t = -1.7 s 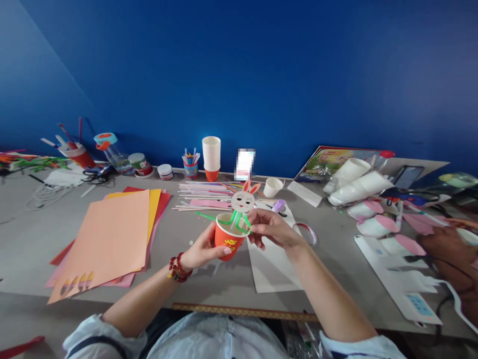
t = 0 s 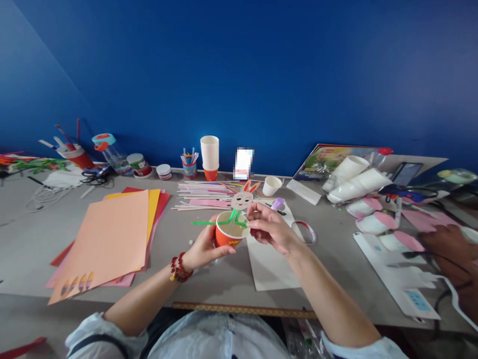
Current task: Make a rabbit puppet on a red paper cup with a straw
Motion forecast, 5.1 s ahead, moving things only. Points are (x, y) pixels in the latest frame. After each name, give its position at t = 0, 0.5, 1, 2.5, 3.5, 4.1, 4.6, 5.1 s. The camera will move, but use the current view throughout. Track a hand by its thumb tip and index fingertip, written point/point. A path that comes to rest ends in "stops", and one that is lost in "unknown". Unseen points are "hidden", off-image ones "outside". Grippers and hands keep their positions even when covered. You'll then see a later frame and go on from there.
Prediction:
left hand: (232, 250)/(228, 217) (233, 250)/(228, 217) (226, 245)/(225, 220) (213, 225)/(222, 221) (223, 223)/(217, 224) (222, 226)/(214, 242) stops
right hand: (246, 223)/(252, 215) (247, 221)/(250, 213) (247, 228)/(247, 216) (245, 238)/(238, 237) (243, 244)/(235, 243) (238, 244)/(234, 247) (238, 241)/(237, 245) (240, 240)/(236, 242)

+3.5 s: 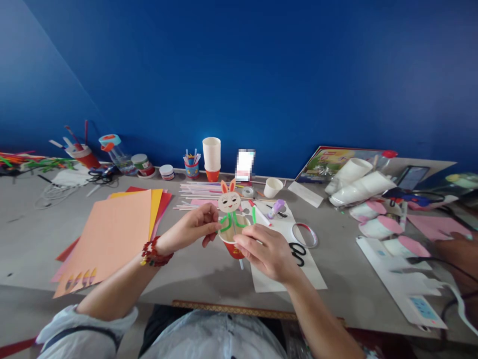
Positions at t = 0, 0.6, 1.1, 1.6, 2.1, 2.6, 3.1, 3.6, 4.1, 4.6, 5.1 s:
red paper cup rabbit puppet with straws: (235, 237) (234, 232) (234, 232) (233, 229) (234, 227) (235, 226) (235, 227) (233, 229) (229, 234) (229, 240) (227, 240)
left hand: (223, 223)/(217, 223) (221, 225)/(213, 241) (222, 226)/(213, 240) (221, 223)/(215, 240) (220, 220)/(214, 239) (218, 216)/(216, 238) (216, 217)/(216, 234) (221, 234)/(219, 217) (221, 235)/(225, 219) (219, 234)/(226, 226) (219, 240)/(225, 221)
right hand: (241, 244)/(234, 242) (237, 244)/(233, 246) (237, 240)/(235, 244) (238, 239)/(235, 241) (241, 239)/(236, 240) (243, 238)/(238, 238) (243, 238)/(238, 239) (243, 239)/(236, 238) (261, 229)/(258, 225) (252, 234)/(250, 228) (247, 237)/(249, 233)

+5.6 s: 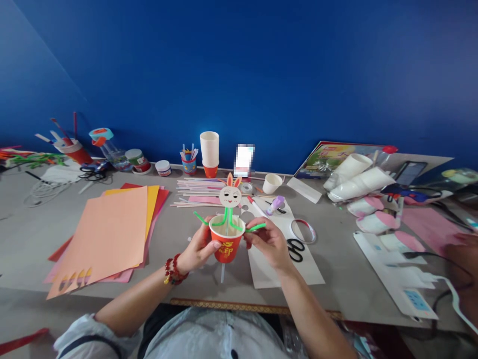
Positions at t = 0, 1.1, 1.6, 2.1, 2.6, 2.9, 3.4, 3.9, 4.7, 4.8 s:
red paper cup rabbit puppet with straws: (226, 238) (227, 239) (232, 241) (234, 247) (234, 245) stops
left hand: (219, 242)/(224, 221) (221, 243)/(224, 220) (210, 225)/(215, 220) (220, 225)/(226, 220) (219, 223)/(222, 226) stops

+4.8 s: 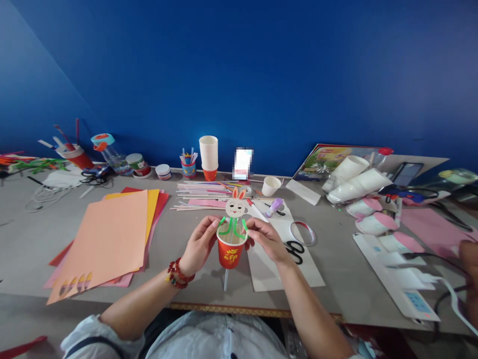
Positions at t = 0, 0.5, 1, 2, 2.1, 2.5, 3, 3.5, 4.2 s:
red paper cup rabbit puppet with straws: (231, 245) (232, 245) (234, 245) (234, 242) (234, 242) (231, 238) (228, 236) (224, 233) (224, 236)
left hand: (217, 222)/(220, 224) (219, 223)/(222, 226) (214, 222)/(219, 225) (222, 240)/(222, 225) (225, 244)/(223, 224) (230, 249)/(220, 221) (227, 245)/(214, 216) (222, 238)/(211, 213) (221, 239)/(210, 217)

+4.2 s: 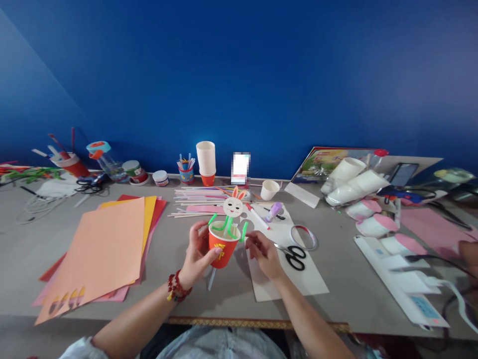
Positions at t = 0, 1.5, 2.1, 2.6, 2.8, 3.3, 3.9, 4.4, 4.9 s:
red paper cup rabbit puppet with straws: (223, 244) (231, 256) (229, 254) (230, 255) (230, 254) (230, 253) (230, 254) (230, 254) (217, 242)
left hand: (220, 247)/(208, 224) (229, 268)/(215, 236) (227, 261)/(215, 232) (230, 263)/(216, 233) (230, 263)/(217, 232) (229, 262)/(217, 232) (228, 259)/(220, 230) (229, 259)/(220, 231) (221, 240)/(213, 222)
right hand: (249, 241)/(245, 238) (252, 258)/(240, 240) (251, 253)/(251, 253) (248, 252)/(252, 255) (248, 251)/(252, 254) (255, 244)/(253, 245) (247, 240)/(248, 246) (248, 238)/(248, 244) (244, 241)/(245, 248)

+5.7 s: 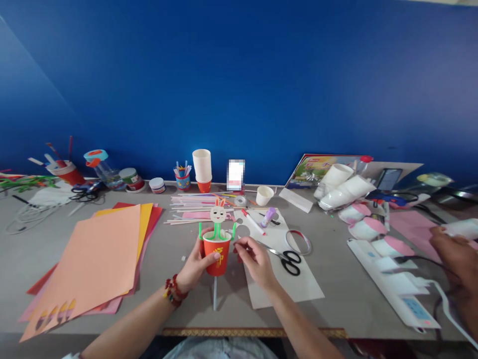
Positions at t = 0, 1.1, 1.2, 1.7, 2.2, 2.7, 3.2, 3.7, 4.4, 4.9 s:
red paper cup rabbit puppet with straws: (217, 252) (188, 246) (189, 247) (183, 236) (180, 233) stops
small purple glue bottle: (269, 215) (269, 215) (269, 215) (269, 215) (269, 215) (269, 215) (268, 219) (264, 199) (252, 194) (252, 194)
left hand: (219, 252)/(214, 229) (190, 239)/(189, 232) (191, 240)/(189, 232) (183, 229)/(172, 216) (179, 233)/(169, 216) (256, 329)/(257, 276) (252, 331)/(255, 282) (250, 289)/(251, 259) (242, 308)/(248, 271) (239, 256)/(239, 234)
right hand: (236, 246)/(236, 251) (257, 254)/(254, 255) (255, 254)/(253, 254) (285, 243)/(281, 242) (292, 230)/(290, 225) (282, 220)/(279, 219) (265, 227)/(266, 220) (260, 206)/(263, 203) (251, 201)/(257, 194) (253, 248)/(246, 239)

